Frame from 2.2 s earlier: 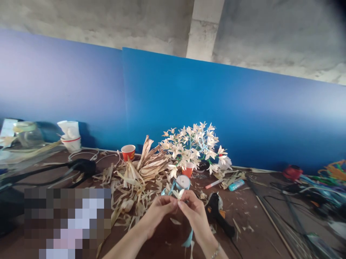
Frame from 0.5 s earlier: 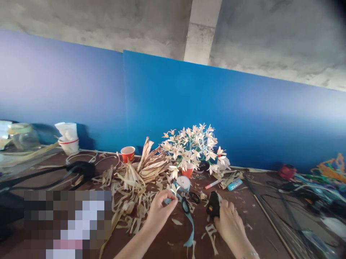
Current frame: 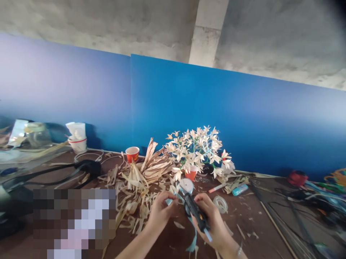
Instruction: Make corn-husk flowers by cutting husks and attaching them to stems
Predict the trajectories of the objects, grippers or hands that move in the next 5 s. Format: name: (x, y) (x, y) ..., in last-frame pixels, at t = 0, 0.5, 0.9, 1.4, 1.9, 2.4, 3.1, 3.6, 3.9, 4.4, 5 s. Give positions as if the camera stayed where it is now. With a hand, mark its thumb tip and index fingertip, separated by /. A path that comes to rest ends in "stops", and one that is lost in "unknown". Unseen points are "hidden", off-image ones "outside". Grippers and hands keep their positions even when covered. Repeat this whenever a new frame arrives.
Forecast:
black hot glue gun: (194, 211) (192, 214) (191, 215) (191, 215) (192, 214) (194, 231) (219, 211) (224, 217) stops
cut corn-husk petal: (179, 225) (179, 225) (179, 225) (179, 225) (179, 225) (179, 225) (179, 225) (177, 223) (183, 200) stops
right hand: (197, 218)/(193, 212) (193, 222)/(190, 219) (194, 223)/(191, 223) (193, 223)/(190, 222) (193, 224)/(189, 220) (197, 234)/(199, 233) (220, 221)/(219, 215) (185, 221)/(178, 221) (190, 201)/(189, 204) (188, 202)/(184, 204) (189, 203)/(184, 205)

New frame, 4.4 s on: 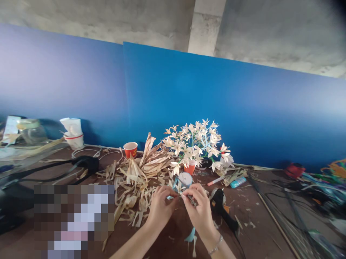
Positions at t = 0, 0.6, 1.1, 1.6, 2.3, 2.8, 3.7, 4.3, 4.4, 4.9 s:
small corn-husk flower: (178, 189) (179, 191) (180, 190) (180, 188) (182, 195) (183, 194) (181, 197) stops
right hand: (186, 195)/(183, 197) (187, 196)/(182, 198) (187, 196)/(183, 197) (187, 198)/(187, 194) (188, 193)/(187, 198) (188, 193)/(187, 199) (185, 197)/(186, 202) (186, 195)/(185, 202) (186, 195)/(186, 204) (186, 197)/(188, 205)

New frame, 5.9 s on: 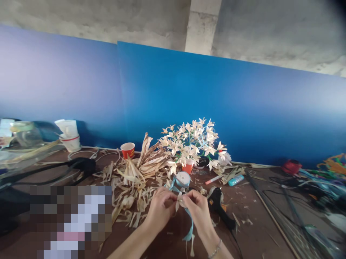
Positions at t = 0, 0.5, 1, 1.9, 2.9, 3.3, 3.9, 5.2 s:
small corn-husk flower: (180, 199) (177, 196) (176, 192) (177, 192) (179, 192) (173, 186) stops
black hot glue gun: (220, 207) (220, 207) (220, 207) (220, 207) (220, 207) (215, 198) (215, 194) (185, 210)
left hand: (174, 201)/(176, 203) (172, 199)/(174, 201) (171, 197)/(171, 199) (173, 199)/(173, 201) (180, 197)/(177, 198) (176, 192)/(172, 197) stops
right hand: (183, 196)/(187, 205) (182, 196)/(185, 204) (180, 205)/(178, 204) (179, 203)/(179, 203) (183, 194)/(185, 203) (213, 198)/(216, 196) (219, 205)/(218, 199) (192, 222)/(184, 212)

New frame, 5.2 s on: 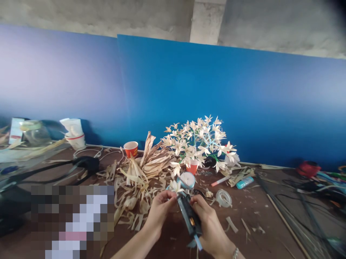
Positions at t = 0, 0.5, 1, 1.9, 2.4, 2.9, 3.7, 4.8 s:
small corn-husk flower: (176, 188) (176, 187) (176, 187) (174, 185) (171, 186) (167, 186) (162, 183) (168, 186)
black hot glue gun: (190, 215) (190, 216) (190, 216) (217, 211) (225, 205) (230, 211) stops
light blue ribbon strip: (192, 243) (192, 243) (192, 243) (192, 243) (192, 243) (192, 243) (181, 196) (174, 199)
left hand: (178, 196)/(173, 200) (178, 196)/(174, 200) (179, 196)/(174, 201) (175, 192)/(171, 196) (171, 191)/(169, 194) (167, 192)/(165, 192) (163, 189)/(161, 191) (168, 191)/(167, 193)
right hand: (197, 228)/(189, 217) (196, 227)/(190, 218) (196, 226)/(190, 217) (220, 216)/(218, 212) (233, 217)/(231, 207) (184, 209)/(177, 201) (196, 203)/(190, 195) (185, 204)/(177, 199)

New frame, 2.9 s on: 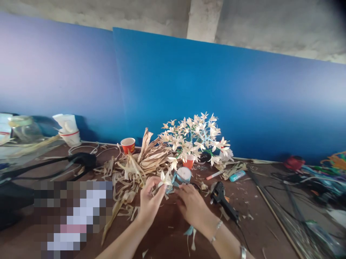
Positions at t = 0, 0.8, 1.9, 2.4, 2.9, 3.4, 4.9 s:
small corn-husk flower: (165, 180) (160, 177) (166, 179) (171, 183) (172, 185) (172, 185) (173, 187)
light blue ribbon strip: (189, 231) (178, 188) (176, 178) stops
left hand: (164, 184)/(163, 185) (161, 182)/(159, 184) (166, 184)/(164, 186) (172, 188)/(169, 193) (174, 192)/(171, 196) (177, 192)/(172, 195) (177, 189)/(173, 193)
right hand: (181, 200)/(174, 193) (192, 195)/(187, 188) (182, 196)/(174, 191) (182, 189)/(181, 190) stops

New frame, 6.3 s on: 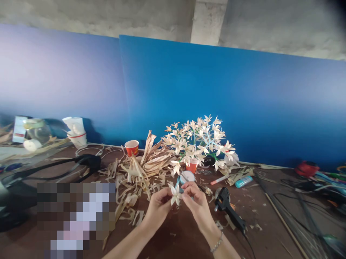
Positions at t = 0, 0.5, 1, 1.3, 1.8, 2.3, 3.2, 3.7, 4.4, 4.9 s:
small corn-husk flower: (176, 194) (174, 192) (174, 193) (172, 189) (168, 184) (169, 186) (170, 186) (177, 195) stops
black-handled scissors: (187, 179) (187, 179) (187, 179) (187, 179) (193, 187) (185, 202) (187, 209) (187, 216) stops
left hand: (180, 198)/(176, 202) (176, 196)/(173, 200) (174, 195)/(172, 200) (171, 191)/(169, 197) (170, 186)/(167, 190) (168, 189)/(165, 190) (173, 190)/(168, 194) (177, 195)/(174, 198) (175, 196)/(174, 198) (173, 193)/(172, 196)
right hand: (184, 194)/(187, 201) (186, 190)/(183, 198) (179, 197)/(183, 205) (193, 187)/(190, 190) (201, 193)/(194, 182) (191, 208)/(181, 199) (190, 212)/(185, 200) (179, 197)/(182, 205) (184, 192)/(185, 200) (181, 195)/(183, 199)

